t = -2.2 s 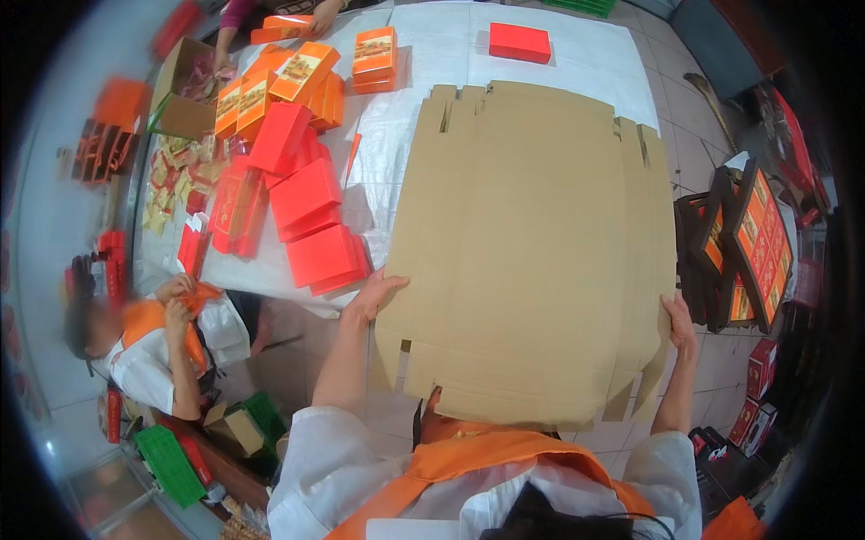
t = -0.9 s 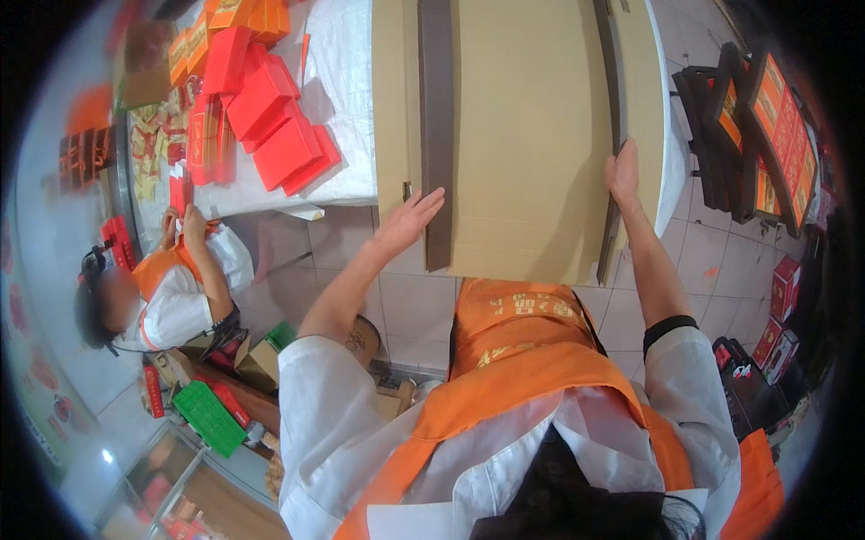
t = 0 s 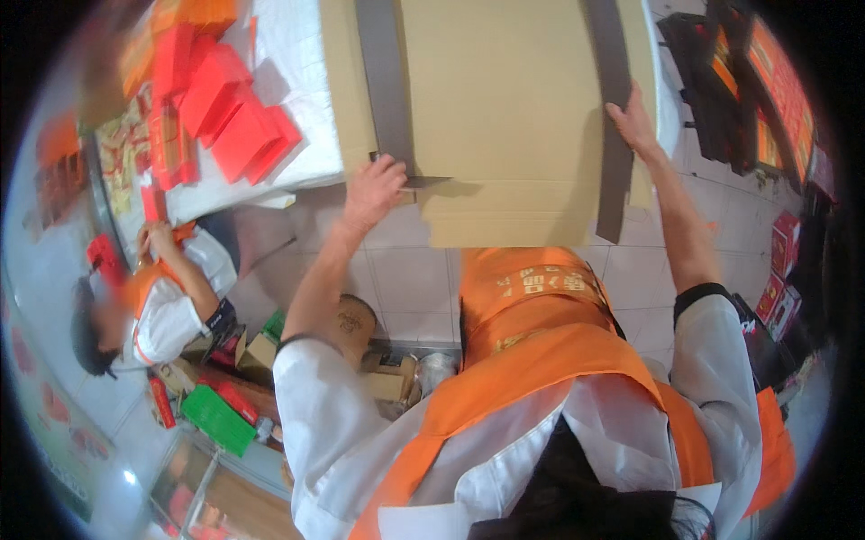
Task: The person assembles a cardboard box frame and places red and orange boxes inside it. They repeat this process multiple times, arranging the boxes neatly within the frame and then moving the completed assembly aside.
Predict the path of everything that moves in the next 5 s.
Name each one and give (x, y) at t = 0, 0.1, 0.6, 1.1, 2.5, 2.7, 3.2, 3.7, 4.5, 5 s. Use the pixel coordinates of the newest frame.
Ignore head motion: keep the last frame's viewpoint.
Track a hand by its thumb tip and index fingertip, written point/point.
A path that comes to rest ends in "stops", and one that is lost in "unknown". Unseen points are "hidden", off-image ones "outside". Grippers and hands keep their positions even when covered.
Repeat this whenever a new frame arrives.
brown folding cardboard tray: (500, 81) (500, 84) (505, 81) (484, 78) (451, 62) (464, 65) (464, 59) stops
left hand: (400, 189)/(407, 173) (433, 186)/(431, 179) (445, 178)/(438, 177) (498, 171)/(546, 172) (477, 196)/(477, 167) (478, 195)/(474, 171) (539, 184)/(531, 145) (528, 182)/(529, 144) (545, 177)/(529, 168) (447, 204)/(435, 190)
right hand: (607, 101)/(629, 77) (598, 102)/(624, 76) (611, 193)/(610, 177) (564, 175)/(573, 167) (561, 177)/(547, 147) (558, 180)/(552, 152) (554, 175)/(542, 140) (555, 176)/(550, 150) (559, 171)/(561, 154) (587, 160)/(587, 160)

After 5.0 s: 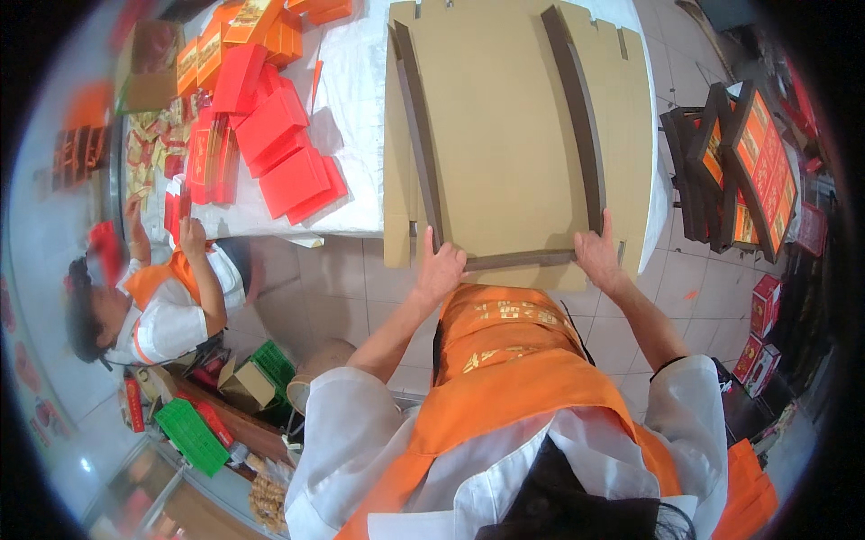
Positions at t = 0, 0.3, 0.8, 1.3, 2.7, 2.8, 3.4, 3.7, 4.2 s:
brown folding cardboard tray: (500, 148) (505, 186) (508, 191) (505, 200) (500, 198) (500, 198) (499, 197) (502, 206) (504, 203)
left hand: (464, 274)/(456, 261) (449, 314)/(451, 295) (433, 90)/(424, 82) (443, 99)/(441, 101) (428, 108)/(424, 97) (427, 108)/(423, 98) (418, 124)/(431, 105) (431, 132)/(444, 106) (455, 109)/(455, 97)
right hand: (584, 246)/(585, 247) (563, 305)/(560, 277) (580, 97)/(589, 91) (577, 101)/(573, 104) (580, 113)/(584, 106) (580, 115)/(584, 108) (577, 116)/(580, 105) (583, 134)/(575, 95) (566, 116)/(566, 107)

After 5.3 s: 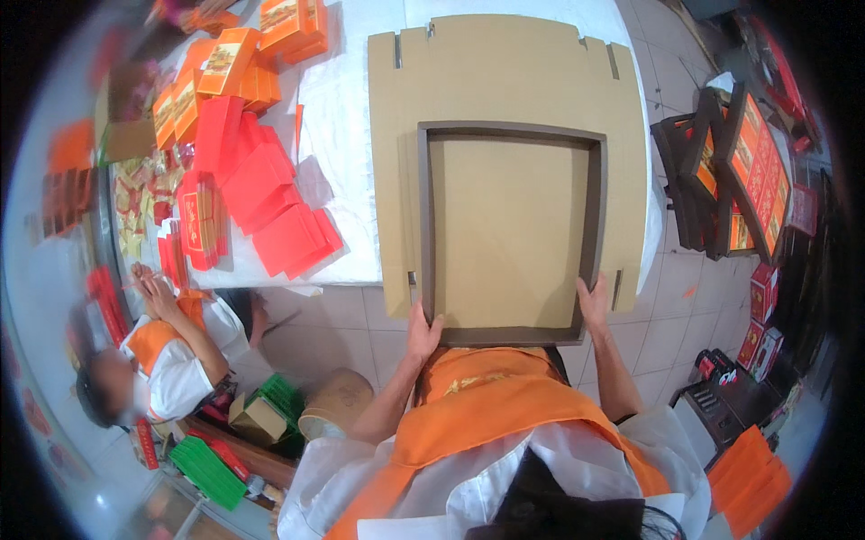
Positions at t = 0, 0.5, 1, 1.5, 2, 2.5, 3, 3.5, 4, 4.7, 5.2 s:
brown folding cardboard tray: (508, 232) (541, 190) (528, 189) (528, 189) (528, 189) (528, 189) (528, 189) (528, 189) (533, 194) (516, 208) (515, 207)
red box with gold lettering: (314, 246) (314, 246) (322, 246) (339, 257) (491, 277) (491, 199) (497, 188) (519, 243) (521, 242) (521, 242) (564, 172)
red box with gold lettering: (288, 239) (288, 239) (305, 233) (302, 239) (506, 197) (532, 191) (553, 171) (572, 230) (573, 224) (573, 224) (511, 162)
left hand: (438, 314)/(424, 291) (413, 217)/(388, 184) (277, 250)/(276, 251) (288, 269)/(309, 255) (475, 256)/(522, 273) (478, 197)/(478, 199) (490, 191)/(478, 187) (514, 260)/(490, 248) (428, 149)/(412, 140) (542, 296)/(535, 290) (494, 186)/(479, 163)
right hand: (581, 275)/(596, 262) (558, 284)/(568, 269) (389, 254)/(396, 237) (337, 264)/(347, 226) (518, 241)/(528, 194) (539, 185)/(541, 171) (570, 163)/(565, 155) (592, 221)/(591, 209) (574, 269)/(575, 265) (556, 136)/(557, 110) (573, 201)/(581, 184)

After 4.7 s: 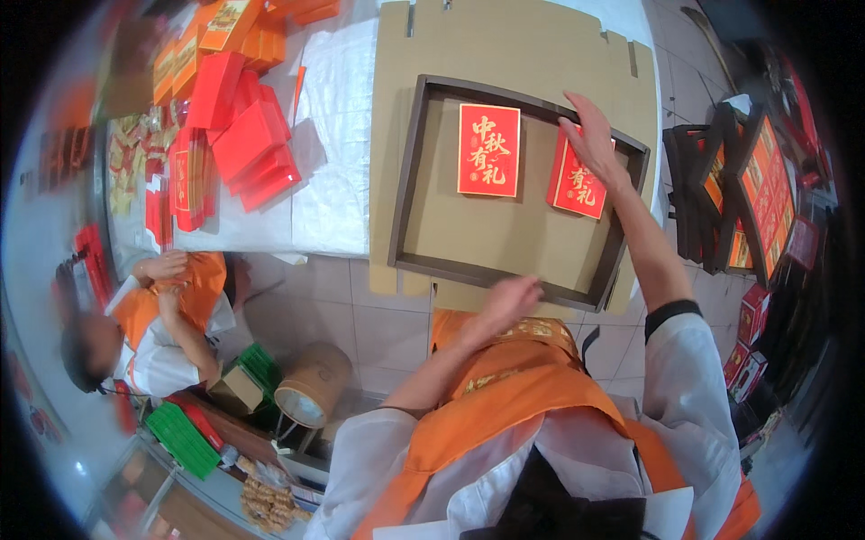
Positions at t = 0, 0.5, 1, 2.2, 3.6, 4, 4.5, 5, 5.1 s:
red box with gold lettering: (578, 175) (570, 162) stops
red box with gold lettering: (488, 150) (515, 144) stops
red box with gold lettering: (258, 159) (258, 159) (267, 170) (393, 193) (525, 271) (448, 215) stops
red box with gold lettering: (250, 138) (250, 138) (254, 142) (422, 106) (415, 247) (486, 270) (558, 247) (575, 234) (575, 234)
left hand: (534, 287)/(527, 279) (495, 167)/(482, 141) (240, 174)/(231, 175) (366, 206)/(369, 129) (386, 234)/(402, 227) (463, 259)/(463, 237) (510, 266)/(501, 233) (493, 238)/(493, 216) (477, 235)/(472, 206)
right hand: (566, 124)/(570, 97) (575, 192)/(586, 176) (398, 147)/(410, 132) (473, 197)/(508, 160) (522, 274)/(508, 244) (519, 268)/(523, 232) (576, 274)/(572, 253) (533, 317)/(530, 303) (570, 294)/(578, 278)

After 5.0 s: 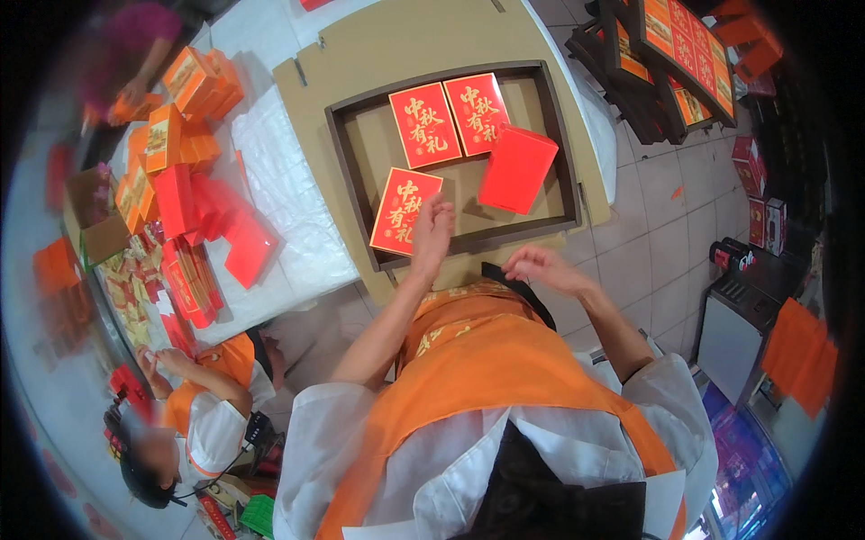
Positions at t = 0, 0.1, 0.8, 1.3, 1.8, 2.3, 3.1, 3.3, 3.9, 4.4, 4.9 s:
red box with gold lettering: (406, 211) (406, 210) (437, 209) (445, 202) stops
red box with gold lettering: (518, 170) (518, 170) (545, 190) (506, 189) stops
orange box with palace picture: (185, 76) (185, 76) (185, 76) (185, 76) (185, 76) (185, 76) (234, 107) (317, 230) (366, 178) (368, 186) (374, 157)
orange box with palace picture: hidden hidden hidden hidden hidden (191, 93) (259, 113) (369, 232) (536, 154) (538, 119) (533, 115)
left hand: (447, 210)/(441, 192) (434, 214)/(418, 193) (421, 211)/(420, 213) (435, 207)/(421, 198) (430, 169)/(406, 159) (260, 134)/(245, 137) (230, 170)/(205, 143) (308, 230)/(313, 191) (355, 194)/(360, 187) (359, 195)/(356, 193) (362, 162)/(350, 156)
right hand: (518, 259)/(511, 249) (542, 223)/(544, 207) (535, 196)/(554, 174) (506, 199)/(530, 175) (515, 154)/(525, 139) (430, 65)/(445, 51) (278, 94)/(289, 84) (358, 211)/(361, 195) (572, 176)/(563, 162) (572, 137)/(571, 132) (570, 135)/(572, 128)

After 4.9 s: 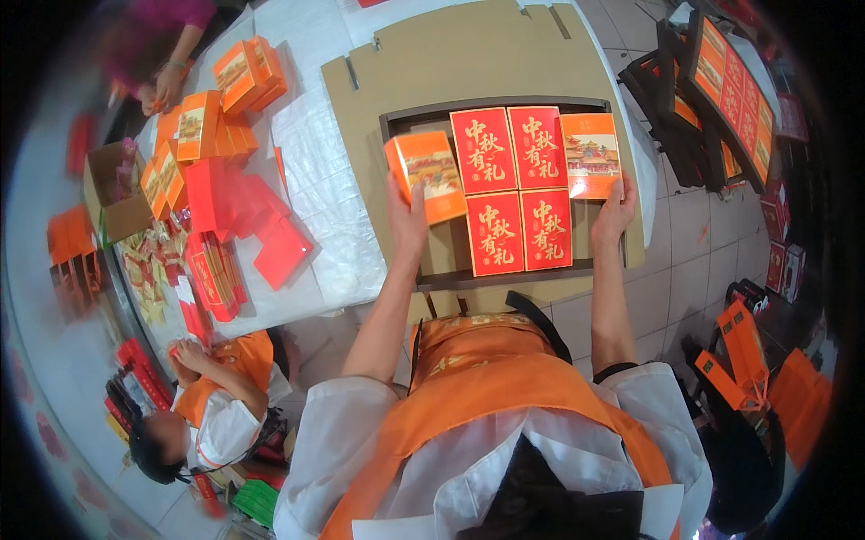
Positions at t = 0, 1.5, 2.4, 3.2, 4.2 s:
orange box with palace picture: (427, 177) (426, 151) (419, 162) stops
left hand: (415, 181)/(401, 172) (456, 199)/(460, 167) (553, 194)/(561, 173) (558, 162)/(546, 171) (552, 175)/(549, 157)
right hand: (622, 180)/(623, 172) (620, 174)/(619, 166) (617, 189)/(614, 182) (574, 177)/(621, 177) (577, 181)/(616, 173)

